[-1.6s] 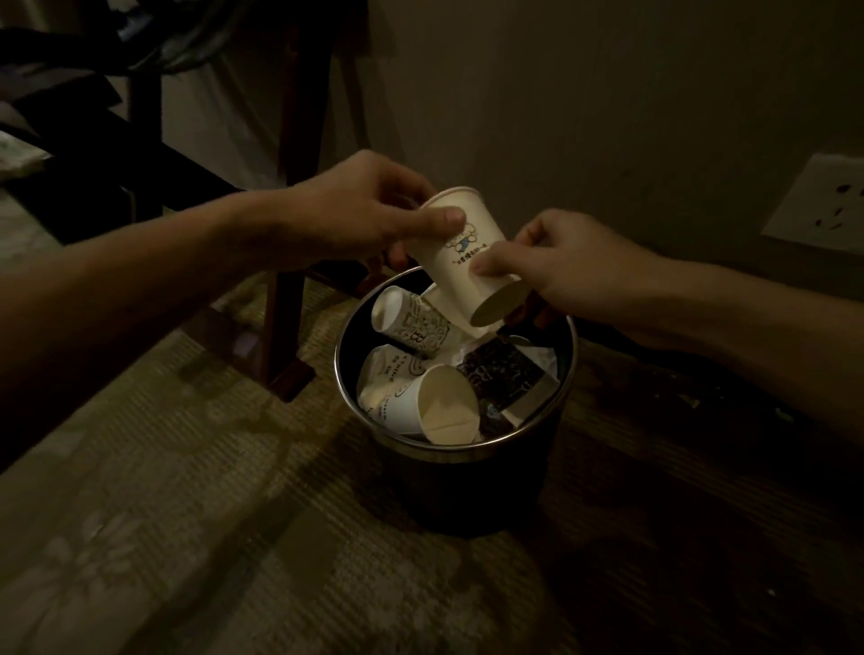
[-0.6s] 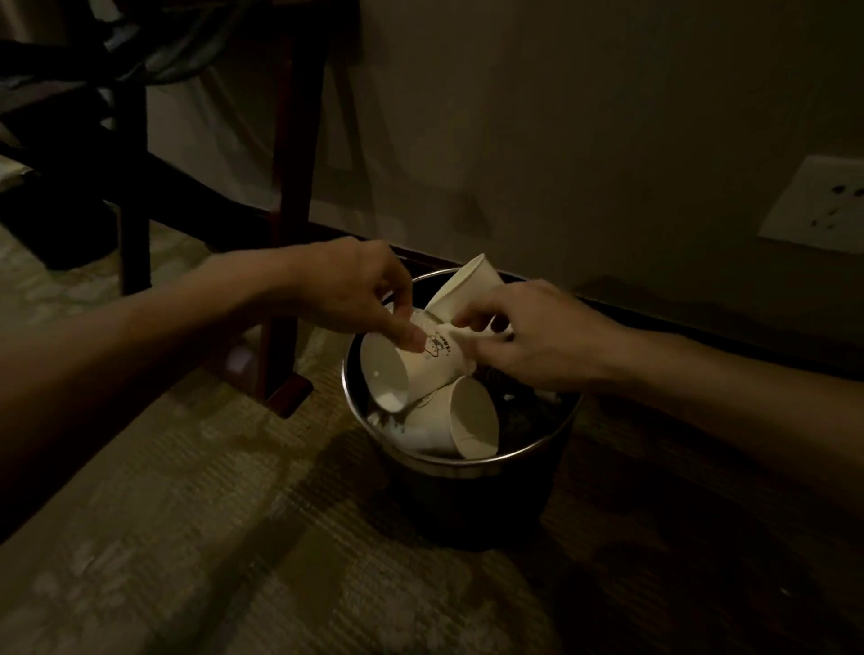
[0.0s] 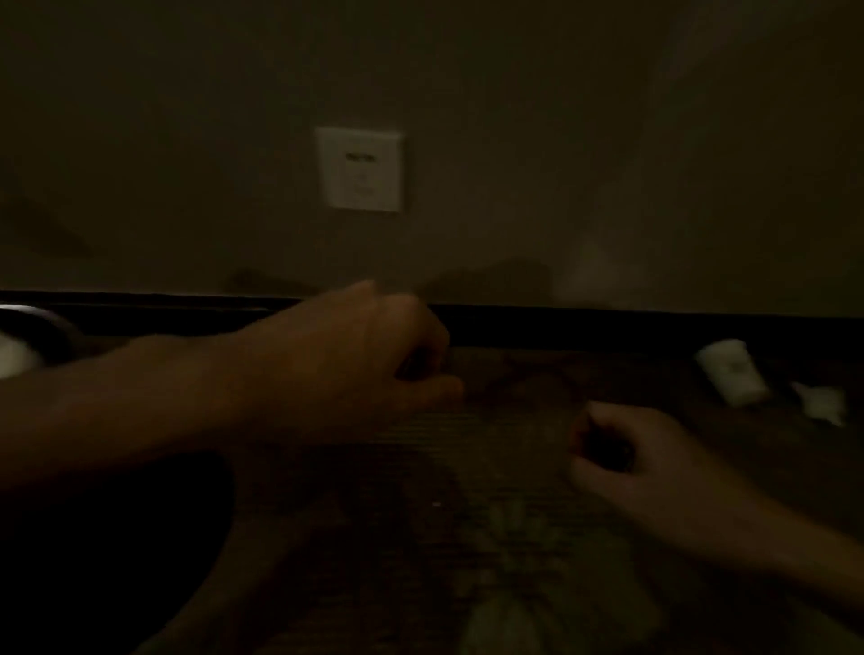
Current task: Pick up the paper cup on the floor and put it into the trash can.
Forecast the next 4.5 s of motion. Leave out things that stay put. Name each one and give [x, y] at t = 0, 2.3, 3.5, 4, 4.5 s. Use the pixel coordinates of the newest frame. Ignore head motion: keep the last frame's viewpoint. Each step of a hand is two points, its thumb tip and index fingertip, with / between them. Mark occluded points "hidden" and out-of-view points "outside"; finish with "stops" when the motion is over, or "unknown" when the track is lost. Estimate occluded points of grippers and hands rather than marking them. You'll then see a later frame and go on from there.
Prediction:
white paper cup with small drawing: [732, 371] outside outside outside hidden
crumpled white tissue: [819, 401] outside outside outside hidden
left hand: [471, 387]/[437, 388] outside outside unknown
right hand: [545, 468]/[554, 459] outside outside unknown

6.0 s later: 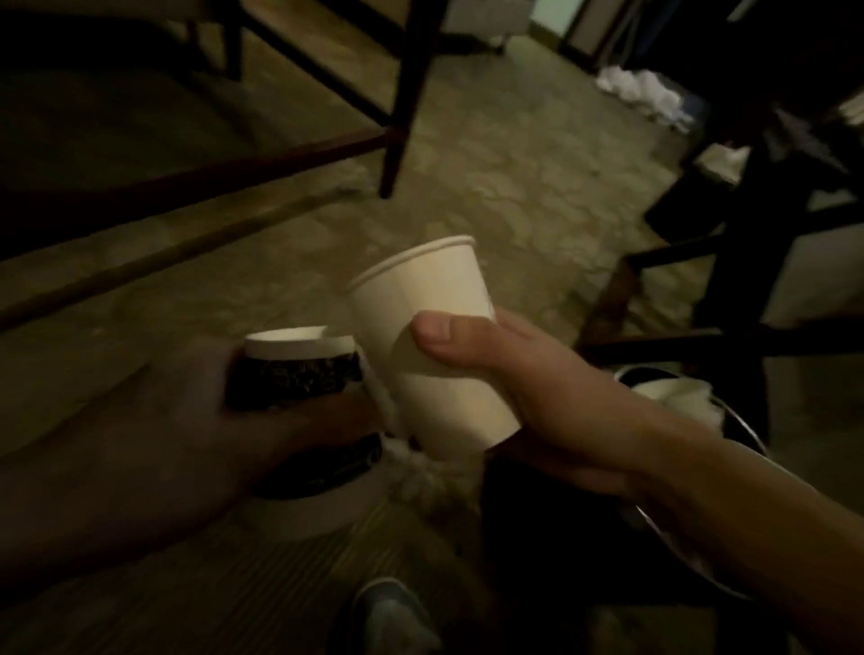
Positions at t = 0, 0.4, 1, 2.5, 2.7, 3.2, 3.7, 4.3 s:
crumpled white tissue: hidden hidden hidden [738, 438] [847, 413] [712, 426] hidden hidden
black patterned paper cup: hidden [726, 332] [723, 421] [768, 496] [768, 496] [768, 496] hidden hidden

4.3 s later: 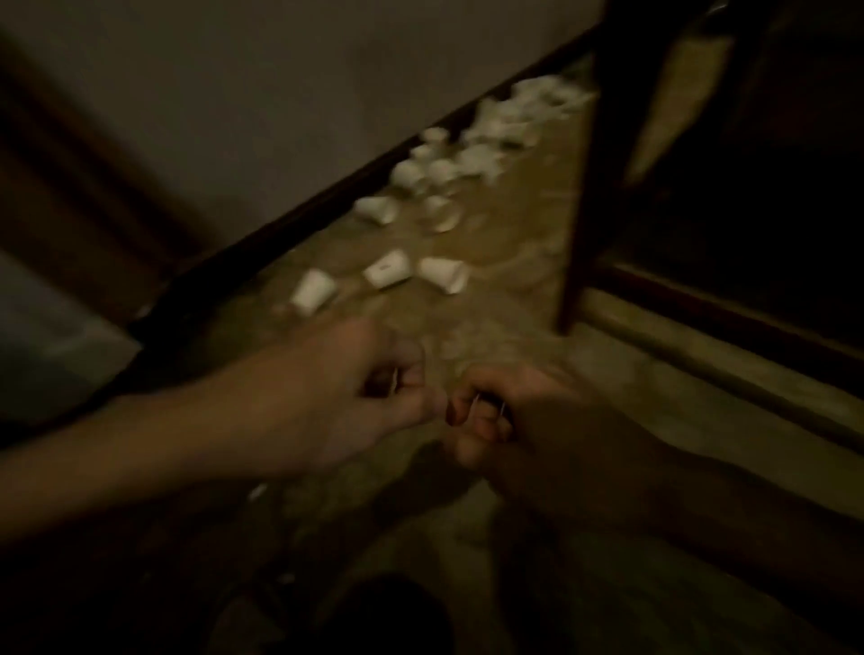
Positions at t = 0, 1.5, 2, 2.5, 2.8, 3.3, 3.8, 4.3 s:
flattened paper cup with dog face: hidden [8, 566] [125, 507] [152, 466] [196, 415] [241, 314] [301, 306] [296, 331]
white paper cup with cat outline: hidden outside [8, 513] [120, 503] [157, 440] [196, 330] [264, 311] [264, 339]
left hand: [452, 405]/[424, 408] [19, 594]/outside [29, 516]/[5, 504] [118, 493]/[125, 497] [152, 422]/[191, 432] [201, 317]/[233, 345] [291, 311]/[296, 323] [253, 319]/[243, 322]
right hand: [447, 442]/[451, 422] outside/[55, 555] [87, 502]/[157, 487] [127, 463]/[157, 478] [183, 408]/[196, 422] [223, 306]/[244, 310] [284, 297]/[304, 304] [284, 326]/[295, 332]

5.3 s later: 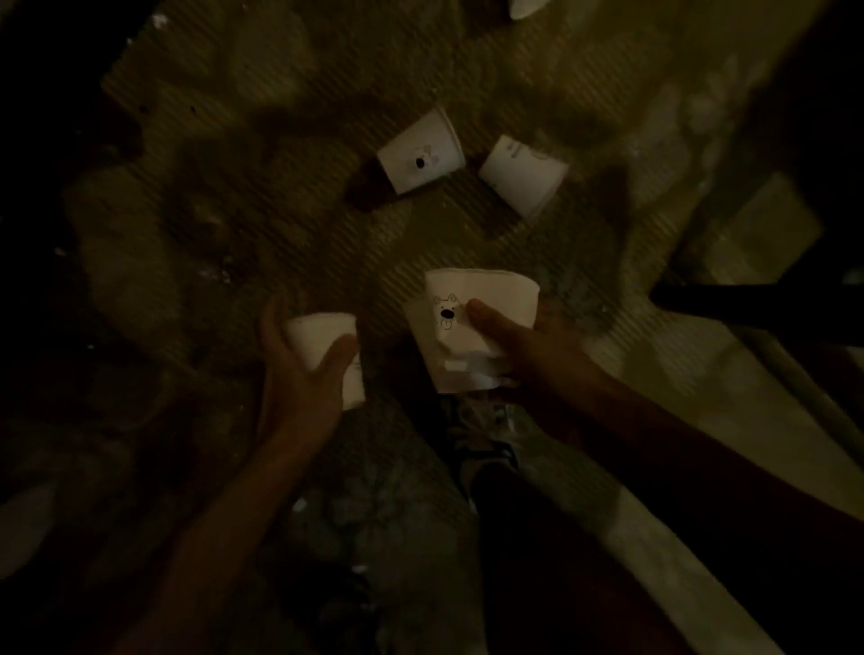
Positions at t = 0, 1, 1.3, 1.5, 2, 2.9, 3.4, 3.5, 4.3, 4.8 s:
flattened paper cup with dog face: [482, 321] hidden hidden hidden outside outside outside stops
white paper cup with cat outline: [429, 346] hidden hidden hidden outside outside outside outside outside outside
white paper cup with cat outline: [327, 358] hidden hidden hidden outside outside outside outside outside outside

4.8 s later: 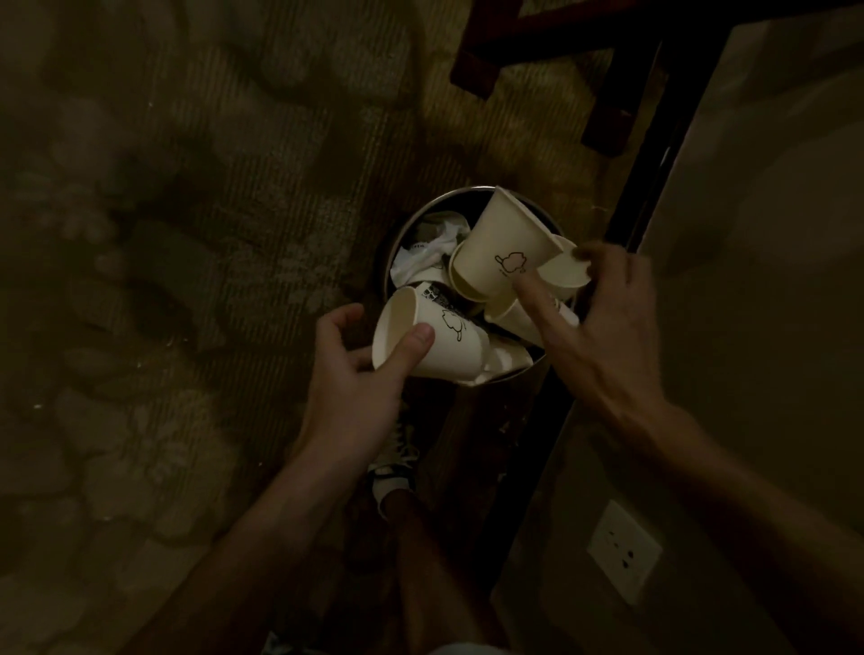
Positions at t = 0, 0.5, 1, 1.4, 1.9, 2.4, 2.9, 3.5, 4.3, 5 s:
white paper cup with cat outline: [432, 336] [497, 329] [511, 309] [511, 309] hidden hidden hidden hidden hidden hidden
left hand: [425, 328]/[366, 299] [502, 313]/[462, 294] [429, 303]/[400, 323] unknown
right hand: [518, 277]/[563, 249] [519, 352]/[538, 329] [548, 368]/[562, 358] unknown

